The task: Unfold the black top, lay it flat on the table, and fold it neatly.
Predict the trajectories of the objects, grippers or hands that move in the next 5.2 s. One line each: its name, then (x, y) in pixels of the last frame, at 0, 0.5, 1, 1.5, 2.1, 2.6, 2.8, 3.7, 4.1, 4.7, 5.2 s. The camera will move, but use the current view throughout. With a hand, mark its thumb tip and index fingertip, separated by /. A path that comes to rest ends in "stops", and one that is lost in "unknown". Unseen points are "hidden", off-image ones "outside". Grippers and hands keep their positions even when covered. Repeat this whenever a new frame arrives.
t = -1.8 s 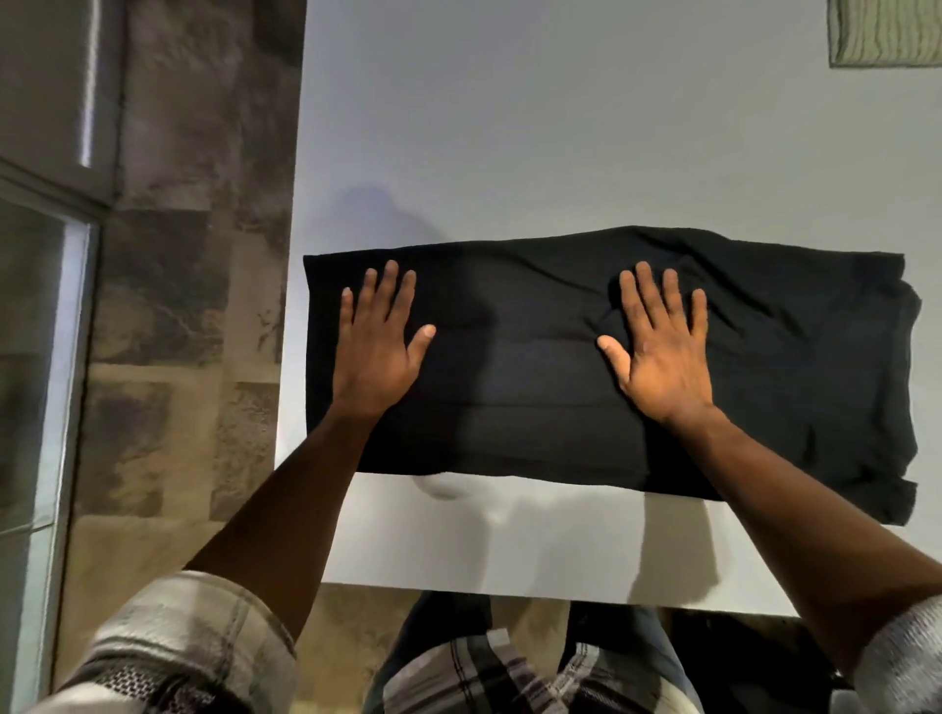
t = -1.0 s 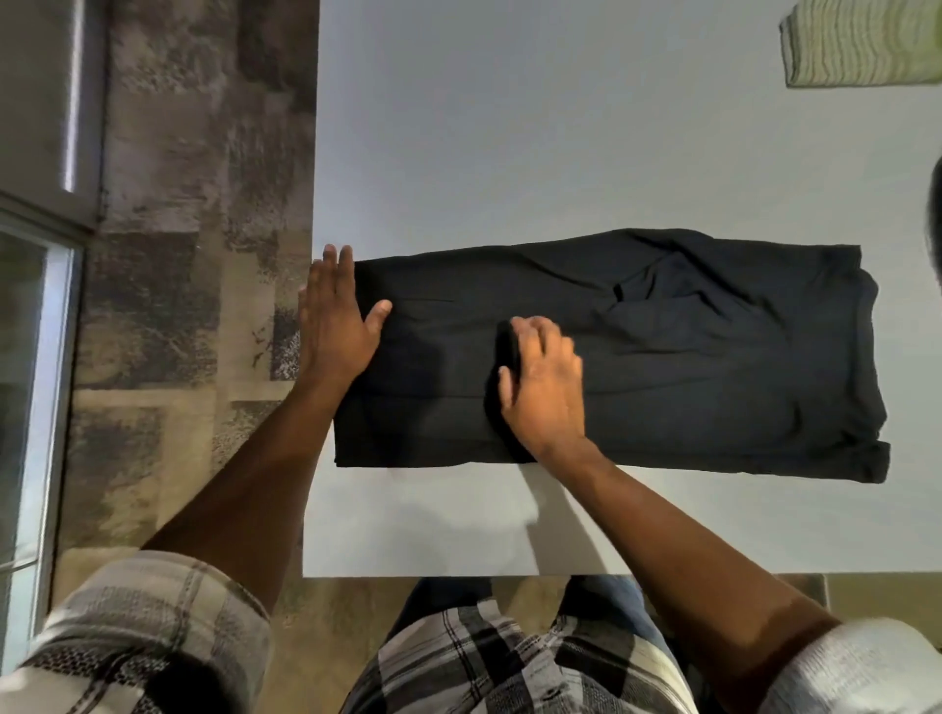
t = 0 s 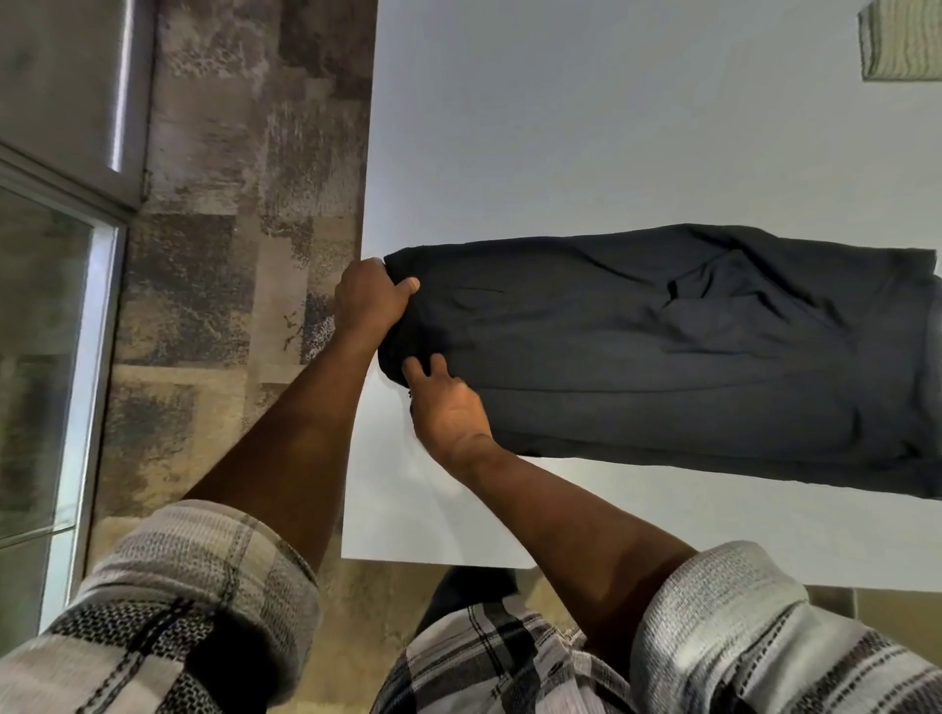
black top with round white logo: (662, 356) (677, 353) (811, 374) (885, 385) (842, 359) (808, 359) (808, 359) (759, 355) (739, 324) (711, 328) (716, 328)
left hand: (414, 276)/(383, 279) (430, 233)/(420, 240) (684, 152)/(665, 169) outside outside (797, 331)/(781, 270) (768, 319)/(742, 266) (736, 319)/(706, 268) (691, 328)/(629, 304) (749, 276)/(750, 222) (713, 360)/(703, 311)
right hand: (426, 394)/(413, 363) (458, 373)/(456, 355) (685, 363)/(688, 346) outside outside (837, 354)/(870, 307) (857, 362)/(881, 321) (775, 381)/(806, 336) (772, 343)/(801, 294) (777, 263)/(804, 222) (726, 374)/(743, 328)

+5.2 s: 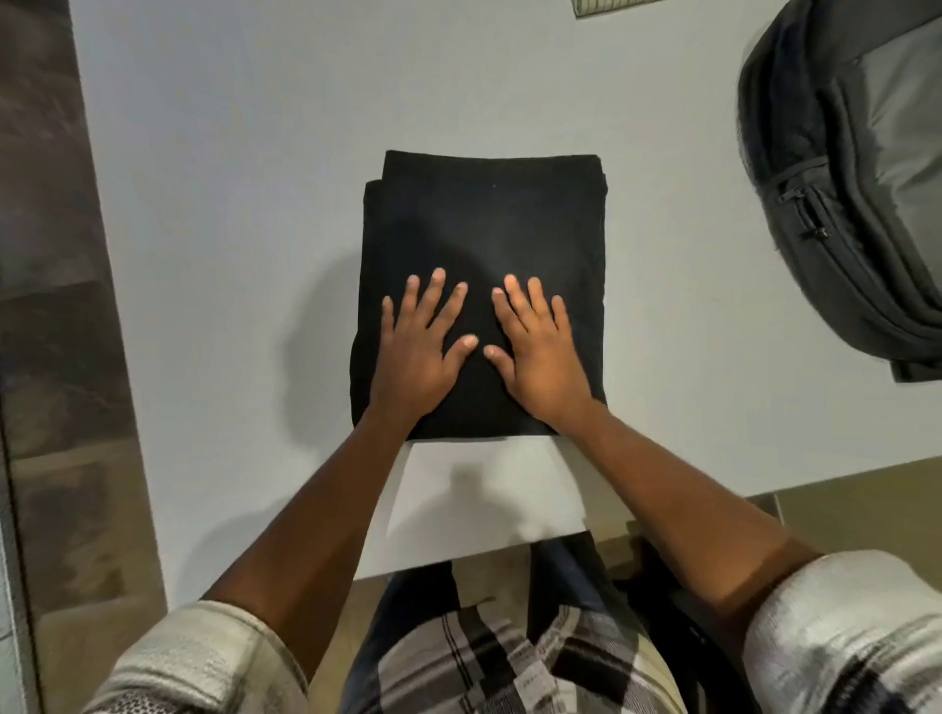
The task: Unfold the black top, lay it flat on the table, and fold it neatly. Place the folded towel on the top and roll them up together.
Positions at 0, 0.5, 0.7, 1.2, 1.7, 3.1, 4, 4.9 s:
black top with round white logo: (483, 294) (483, 294) (483, 294) (480, 290) (475, 274) stops
left hand: (473, 337)/(461, 288) (450, 448)/(441, 368) (435, 440)/(439, 366) (392, 382)/(399, 361) (379, 245)/(375, 237) (431, 256)/(401, 200) (401, 345)/(383, 276) (544, 117)/(532, 53)
right hand: (495, 345)/(504, 295) (510, 433)/(519, 359) (515, 436)/(517, 361) (551, 388)/(534, 380) (570, 252)/(578, 234) (522, 215)/(547, 171) (516, 317)/(527, 251) (657, 135)/(651, 108)

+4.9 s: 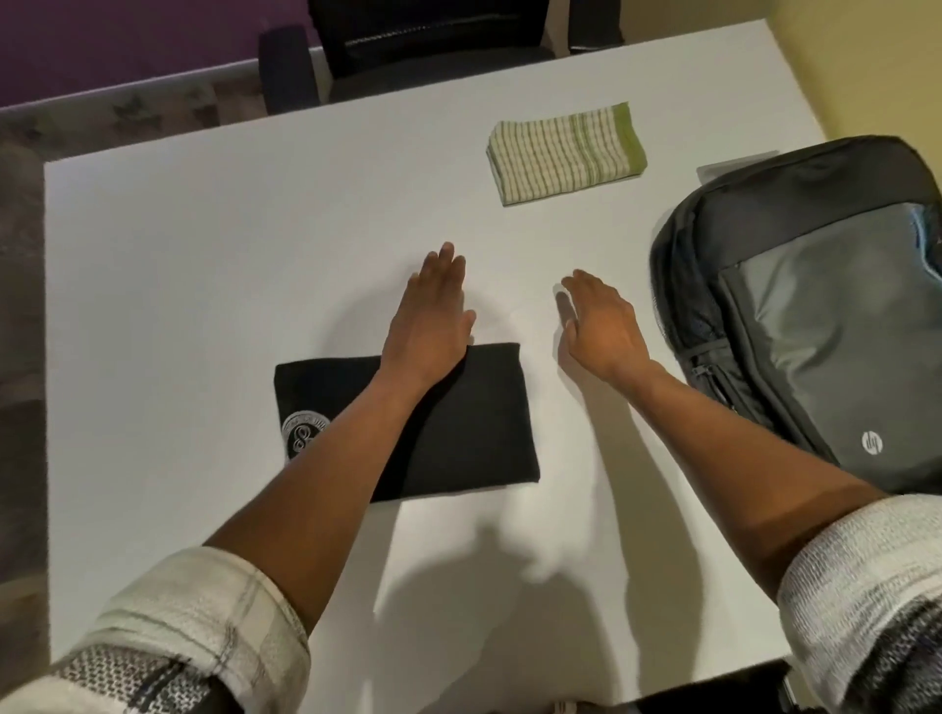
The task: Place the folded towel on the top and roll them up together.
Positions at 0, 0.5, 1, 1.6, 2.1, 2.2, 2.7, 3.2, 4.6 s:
black top with round white logo: (419, 424) (419, 424) (419, 424) (419, 424) (419, 424) (419, 424) (412, 417) (399, 414) (373, 421)
green striped towel: (567, 153) (564, 148) (541, 199) (439, 306) (398, 408) (399, 423) (408, 424) (397, 418) (382, 421)
left hand: (471, 306)/(457, 254) (524, 211)/(527, 162) (495, 217)/(492, 243) (366, 310)/(372, 302) (322, 454)/(330, 442) (330, 473)/(332, 462) (366, 500)/(340, 434) (352, 506)/(327, 438) (593, 477)/(599, 411)
right hand: (577, 313)/(571, 287) (620, 198)/(615, 152) (597, 233)/(589, 222) (520, 325)/(503, 309) (483, 440)/(464, 426) (486, 458)/(469, 444) (470, 485)/(495, 413) (474, 451)/(473, 396) (693, 491)/(708, 443)

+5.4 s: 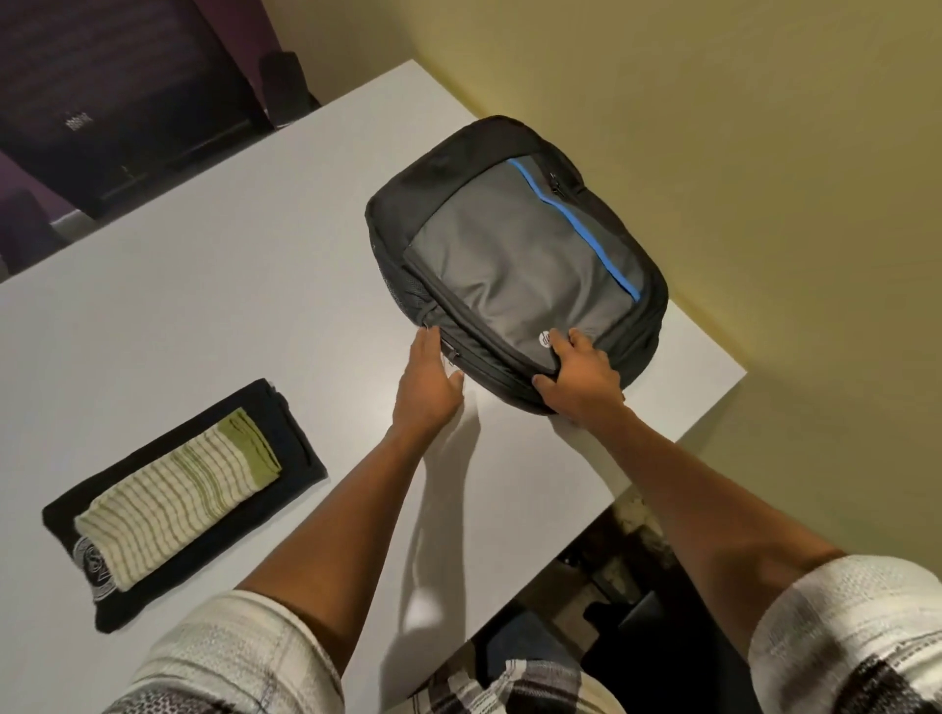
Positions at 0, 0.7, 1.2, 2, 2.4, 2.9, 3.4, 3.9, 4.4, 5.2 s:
black and gray backpack with blue stripe: (518, 262) (489, 281) (489, 281) (483, 284) (484, 287) (483, 288) (481, 287) (465, 291) (463, 287) (449, 296)
left hand: (455, 373)/(442, 332) (380, 347)/(383, 351) (386, 359)/(385, 372) (424, 435)/(426, 448) (419, 435)/(412, 429) (415, 422)/(425, 431) (424, 421)/(429, 433) (383, 406)/(382, 420) (496, 411)/(500, 412) (520, 405)/(516, 402)
right hand: (535, 379)/(552, 336) (485, 422)/(468, 376) (479, 417)/(468, 380) (465, 438)/(452, 408) (432, 435)/(438, 433) (434, 432)/(442, 431) (446, 429)/(448, 427) (536, 419)/(530, 420) (523, 423)/(519, 425) (550, 411)/(548, 422)

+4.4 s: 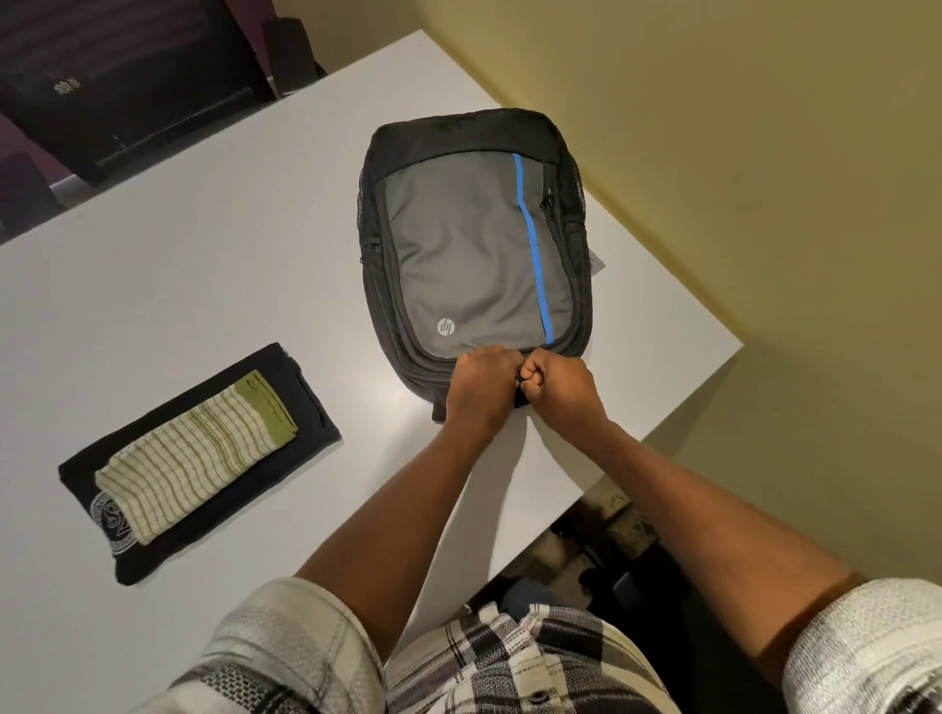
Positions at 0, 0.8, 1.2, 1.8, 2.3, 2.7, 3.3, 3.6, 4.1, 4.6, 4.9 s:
black top with round white logo: (199, 462) (199, 462) (199, 462) (199, 462) (199, 462) (199, 462) (199, 462) (189, 462) (196, 467) (168, 483) (159, 492)
green striped towel: (196, 456) (196, 456) (196, 456) (196, 456) (196, 456) (196, 456) (196, 456) (190, 454) (194, 461) (170, 480) (156, 495)
left hand: (509, 373)/(513, 374) (533, 367)/(528, 365) (531, 361)/(526, 359) (526, 360)/(522, 367) (525, 357)/(518, 365) (421, 357)/(423, 332) (198, 465)/(155, 424) (168, 484)/(72, 481) (164, 489)/(100, 507) (150, 501)/(77, 508) (137, 490)/(75, 508)
right hand: (535, 384)/(532, 386) (562, 373)/(560, 382) (573, 356)/(574, 366) (587, 268)/(586, 274) (589, 251)/(584, 245) (529, 262)/(527, 250) (324, 354)/(334, 327) (251, 429)/(282, 376) (240, 447)/(278, 375) (227, 464)/(213, 397) (202, 489)/(205, 472)

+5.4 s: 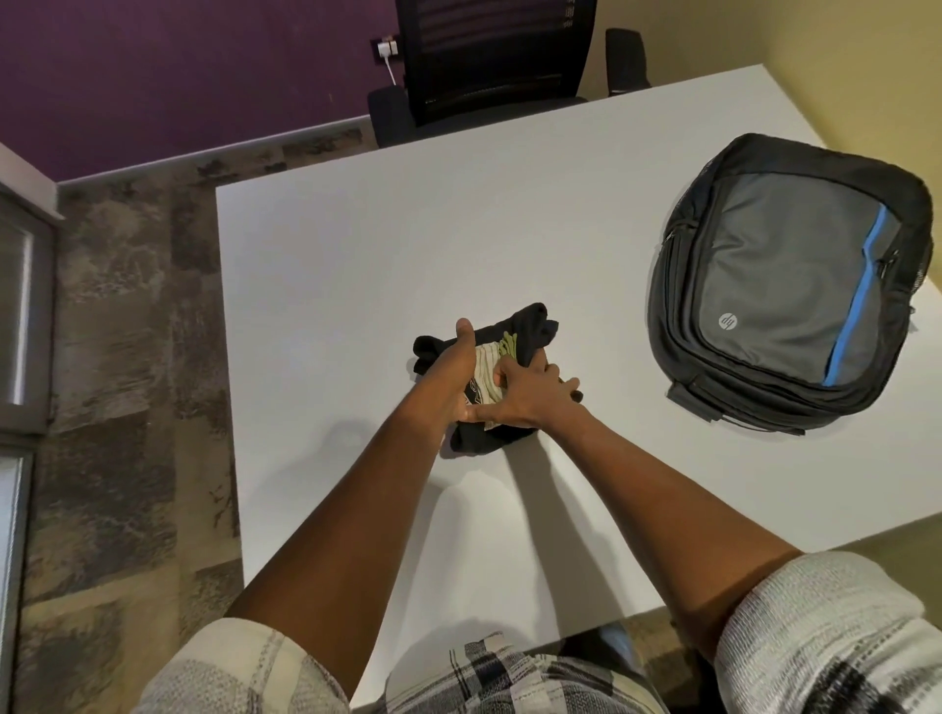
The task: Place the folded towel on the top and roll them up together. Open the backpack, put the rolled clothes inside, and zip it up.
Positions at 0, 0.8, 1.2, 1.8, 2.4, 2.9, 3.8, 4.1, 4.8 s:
black top with round white logo: (489, 380) (498, 376) (568, 380) (834, 352) (922, 403) (934, 399) (827, 395) (850, 337) (851, 298)
green striped towel: (489, 371) (508, 351) (584, 352) (879, 321) outside outside (856, 365) (886, 308) (852, 272)
black and gray backpack with blue stripe: (790, 281) (790, 281) (790, 281) (786, 276) (780, 284) (804, 276) (821, 268) (832, 265) (839, 266)
left hand: (466, 323)/(501, 362) (454, 336)/(445, 373) (510, 361)/(522, 369) (715, 346)/(727, 347) (784, 375)/(765, 380) (870, 276)/(851, 296) outside outside outside
right hand: (460, 413)/(502, 379) (503, 390)/(511, 373) (583, 387)/(589, 377) (850, 366)/(858, 357) (933, 422)/(940, 417) (927, 441)/outside (846, 398)/(844, 384) (869, 338)/(869, 331) (756, 299)/(780, 274)

